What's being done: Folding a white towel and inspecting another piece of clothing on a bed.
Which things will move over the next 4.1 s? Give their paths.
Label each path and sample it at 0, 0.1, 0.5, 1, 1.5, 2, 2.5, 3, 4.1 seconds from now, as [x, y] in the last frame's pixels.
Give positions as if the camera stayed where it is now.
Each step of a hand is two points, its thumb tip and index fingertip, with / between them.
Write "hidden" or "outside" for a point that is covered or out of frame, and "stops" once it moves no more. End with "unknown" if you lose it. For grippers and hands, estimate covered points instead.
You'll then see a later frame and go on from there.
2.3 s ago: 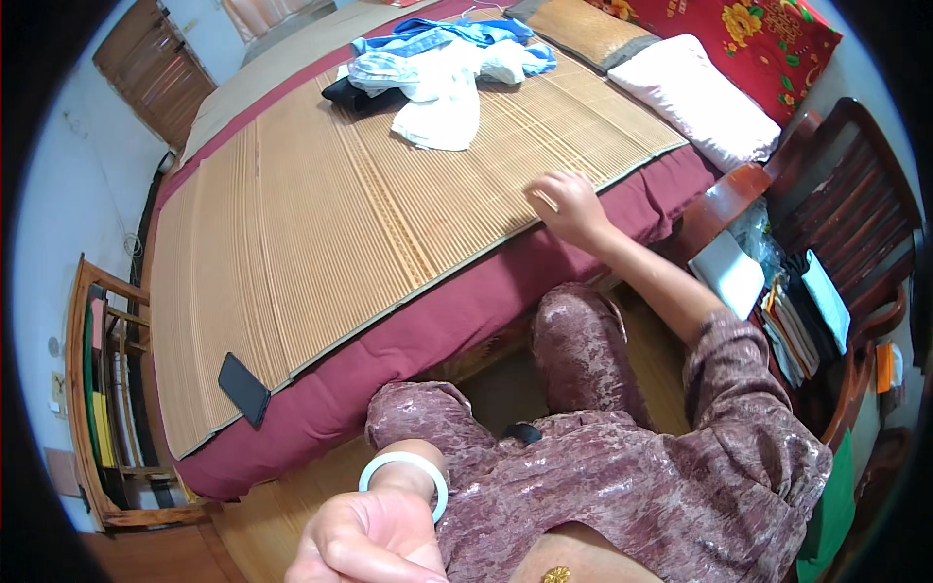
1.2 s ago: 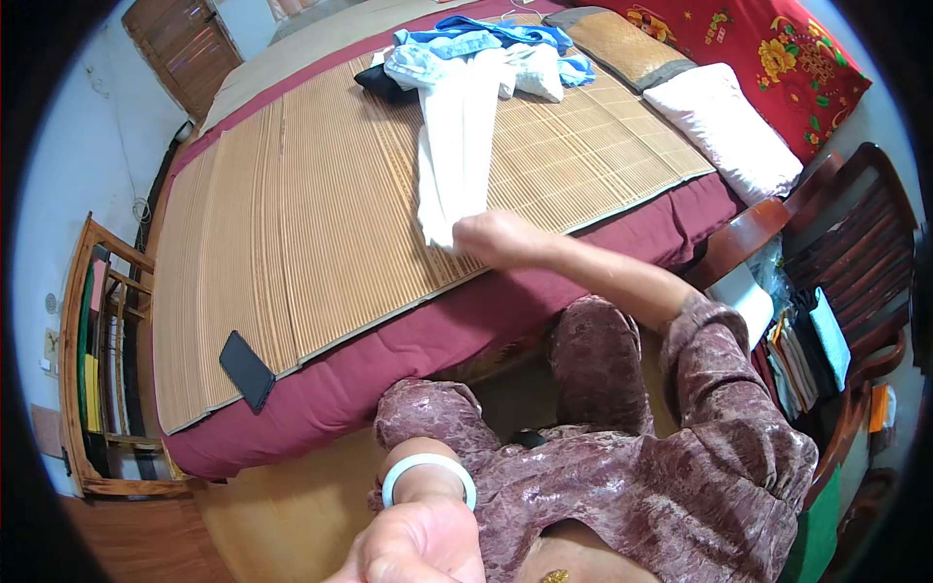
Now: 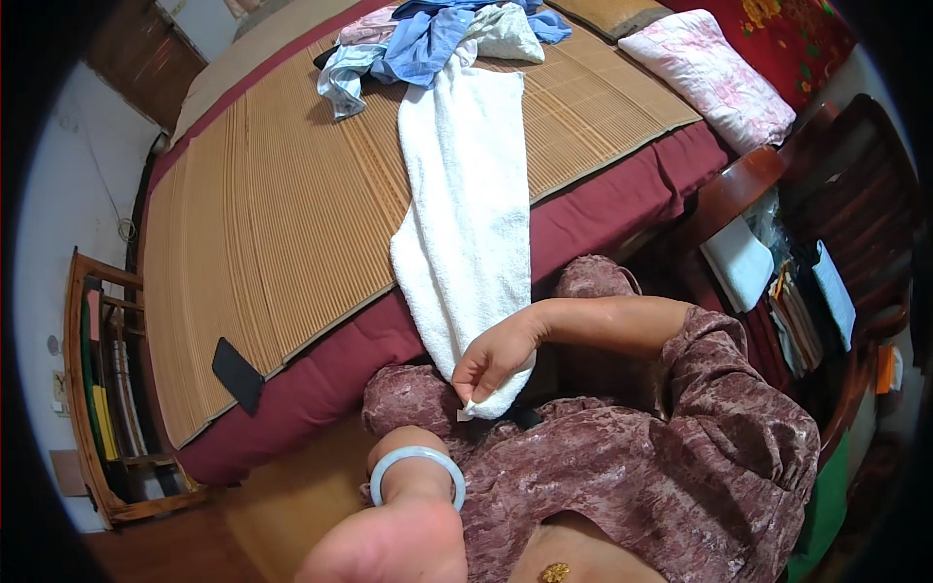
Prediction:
white towel: [466, 226] [469, 227] [468, 225] [479, 223] [485, 210] [524, 249] [537, 236] [518, 265] [515, 370]
right hand: [478, 405]/[481, 406] [477, 406]/[481, 407] [476, 401]/[479, 402] [467, 382]/[472, 382] [554, 201]/[518, 186] [671, 178]/[648, 162] [658, 198]/[624, 184] [623, 202]/[593, 196] [625, 229]/[605, 215]

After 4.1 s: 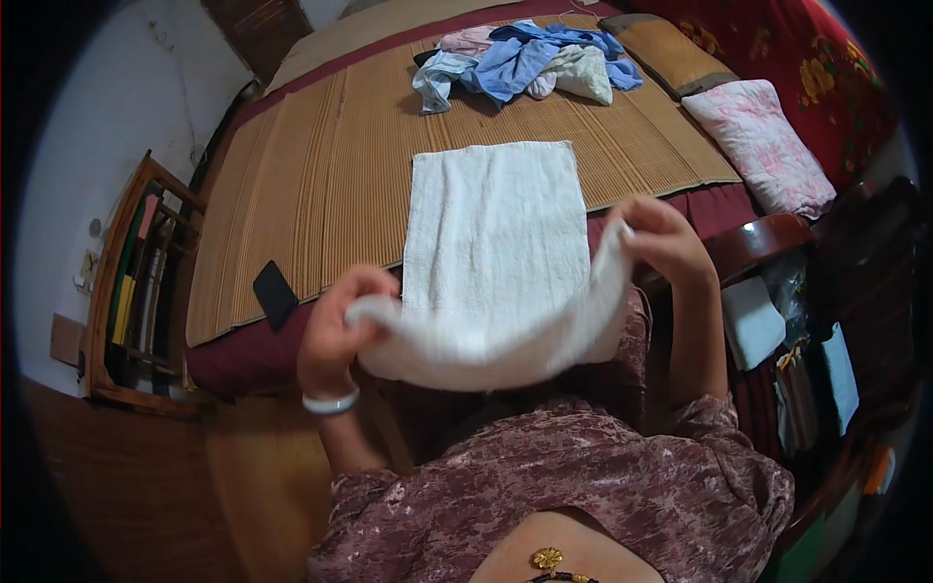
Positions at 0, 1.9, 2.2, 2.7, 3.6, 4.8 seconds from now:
white towel: [496, 270] [499, 237] [499, 238] [497, 236] [497, 236] [444, 151]
left hand: [379, 327]/[381, 295] [424, 163]/[417, 162] [425, 165]/[418, 157] [423, 162]/[420, 161] [409, 219]/[400, 238] [341, 129]/[346, 130]
right hand: [626, 238]/[615, 228] [563, 151]/[562, 141] [568, 152]/[568, 148] [565, 148]/[565, 145] [562, 195]/[579, 199] [482, 76]/[484, 77]

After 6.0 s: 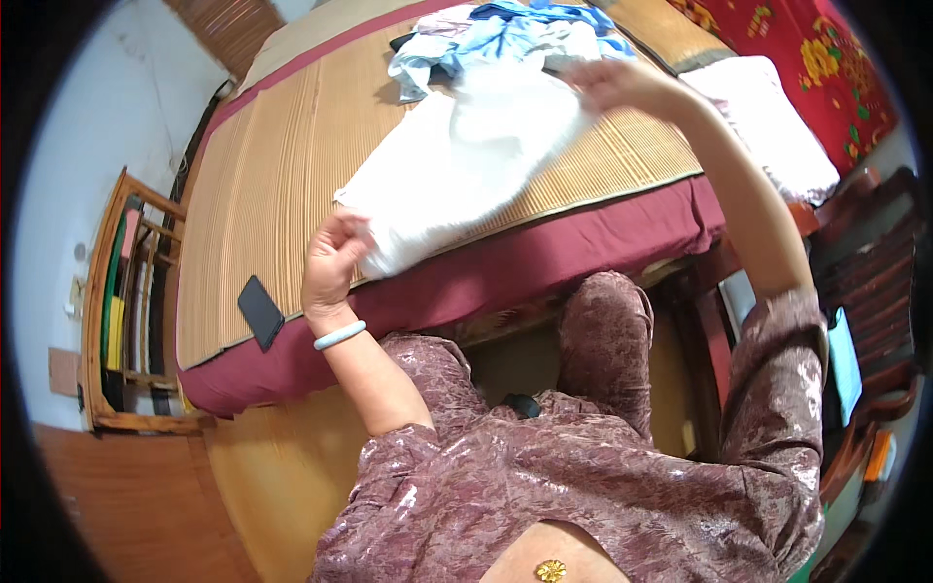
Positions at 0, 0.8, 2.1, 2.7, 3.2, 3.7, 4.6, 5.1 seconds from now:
white towel: [459, 163] [485, 208] [459, 193] [460, 193] [453, 185] [482, 184] [511, 250] [514, 253]
left hand: [365, 242]/[363, 220] [456, 267]/[450, 255] [347, 186]/[350, 183] [358, 183]/[353, 200] [346, 174]/[339, 179] [260, 143]/[256, 143] [399, 214]/[394, 213] [408, 248]/[411, 234]
right hand: [582, 104]/[564, 86] [566, 207]/[572, 198] [461, 100]/[465, 95] [468, 99]/[472, 97] [489, 94]/[488, 92] [668, 55]/[673, 41] [587, 166]/[592, 157] [614, 164]/[615, 164]

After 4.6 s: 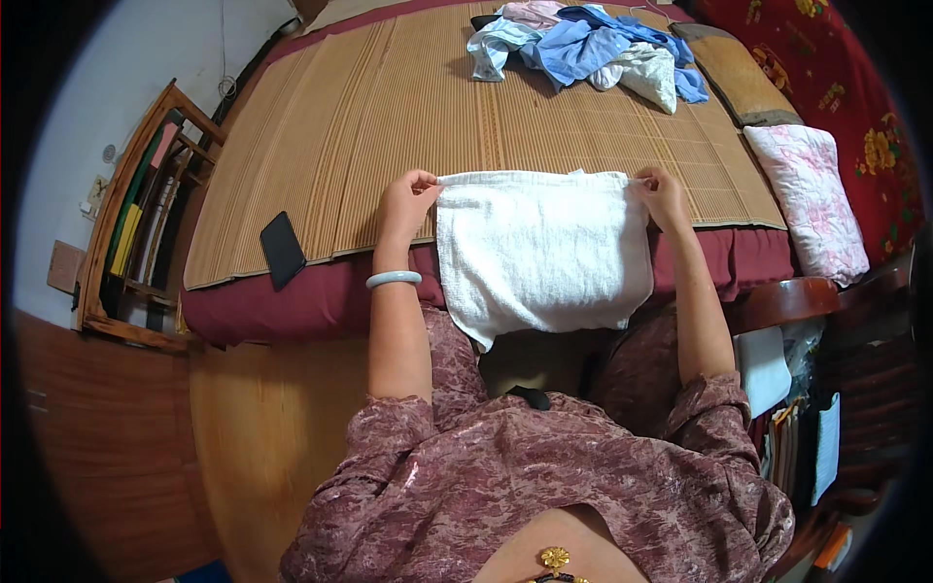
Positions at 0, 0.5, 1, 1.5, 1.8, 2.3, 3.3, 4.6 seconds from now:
white towel: [542, 251] [548, 254] [542, 252] [543, 252] [545, 252] [555, 234] [617, 247] [532, 197]
left hand: [439, 189]/[434, 186] [445, 225]/[451, 212] [440, 208]/[438, 210] [448, 191]/[437, 191] [450, 200]/[437, 197] [434, 168]/[426, 167] [342, 69]/[322, 55] [444, 96]/[445, 89]
right hand: [633, 186]/[640, 179] [663, 192]/[663, 191] [631, 177]/[633, 181] [617, 172]/[622, 169] [612, 181]/[616, 173] [652, 142]/[653, 142] [763, 105]/[754, 82] [601, 99]/[603, 95]

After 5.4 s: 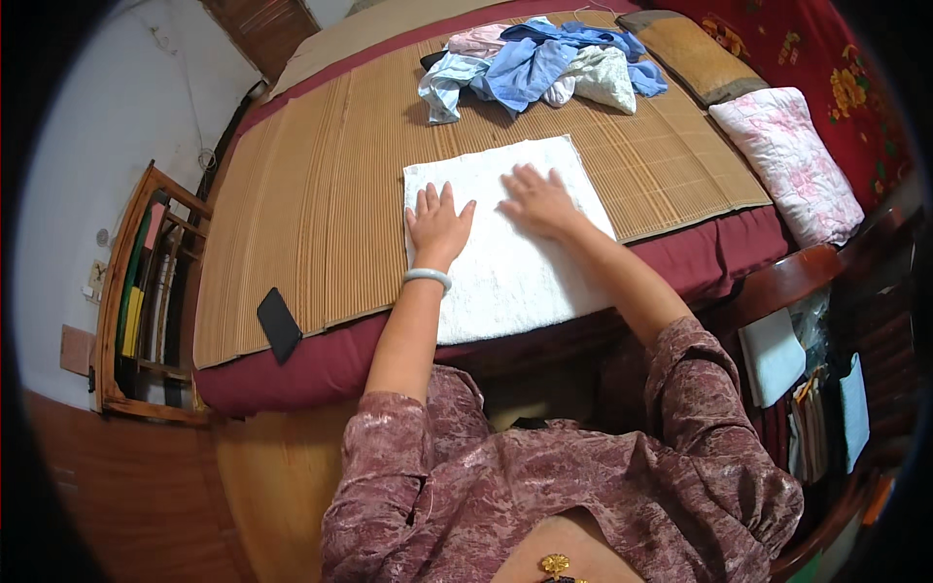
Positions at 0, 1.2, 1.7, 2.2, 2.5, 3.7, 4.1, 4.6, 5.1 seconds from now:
white towel: [507, 242] [507, 242] [507, 242] [507, 242] [507, 242] [505, 240] [516, 272] [514, 232] [510, 223]
left hand: [470, 203]/[444, 182] [471, 206]/[442, 185] [471, 204]/[443, 183] [459, 227]/[435, 199] [468, 285]/[454, 243] [422, 326]/[427, 318] [421, 358]/[430, 346] [409, 207]/[416, 199] [415, 198]/[412, 188]
right hand: [503, 204]/[509, 174] [556, 161]/[571, 140] [514, 255]/[509, 219] unknown

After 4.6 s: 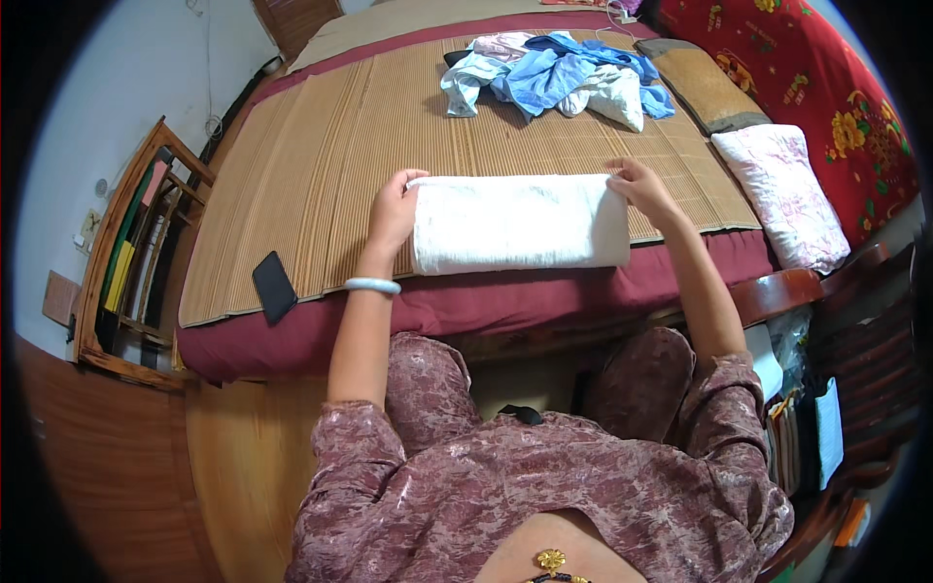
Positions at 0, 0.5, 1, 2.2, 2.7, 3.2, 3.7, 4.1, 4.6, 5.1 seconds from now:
left hand: [423, 187]/[430, 180] [427, 181]/[425, 172] [489, 194]/[485, 171] [504, 219]/[493, 193] [468, 209]/[441, 186] [490, 214]/[479, 191] [471, 204]/[450, 183] [489, 211]/[468, 185] [485, 212]/[460, 188] [508, 235]/[478, 201]
right hand: [609, 182]/[605, 169] [594, 168]/[597, 156] [501, 206]/[496, 197] [514, 220]/[521, 197] [577, 202]/[595, 180] [512, 210]/[516, 186] [556, 191]/[570, 170] [550, 194]/[565, 172] [560, 205]/[573, 182] [576, 191]/[588, 169]

